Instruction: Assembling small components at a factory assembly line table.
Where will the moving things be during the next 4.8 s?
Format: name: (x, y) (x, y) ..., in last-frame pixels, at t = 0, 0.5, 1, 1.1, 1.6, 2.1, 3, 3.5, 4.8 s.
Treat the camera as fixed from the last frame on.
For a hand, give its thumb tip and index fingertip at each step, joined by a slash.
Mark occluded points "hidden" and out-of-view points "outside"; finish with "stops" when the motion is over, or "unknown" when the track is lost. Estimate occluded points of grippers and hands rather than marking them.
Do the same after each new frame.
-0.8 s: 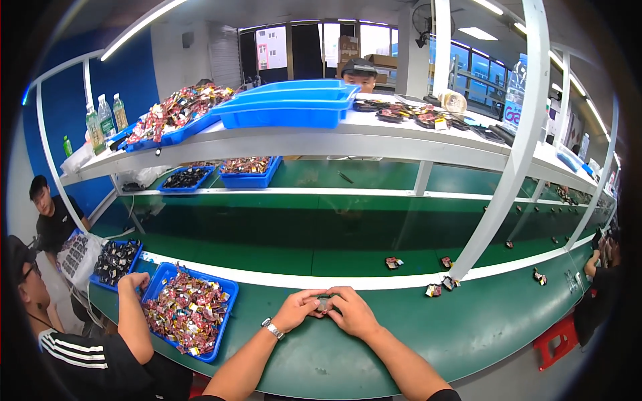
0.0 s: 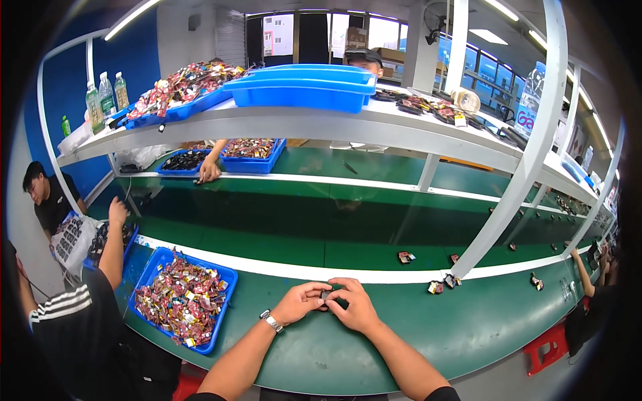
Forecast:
small black component with wired circuit board: (326, 297) (324, 297) (325, 296) (325, 296) (322, 298) (322, 296) (325, 297) (324, 297) (357, 254)
right hand: (330, 303)/(330, 299) (327, 303)/(325, 297) (327, 303)/(324, 296) (327, 303)/(324, 295) (326, 304)/(323, 295) (327, 303)/(325, 295) (331, 299)/(330, 294) (328, 299)/(330, 294) (437, 296)/(441, 285)

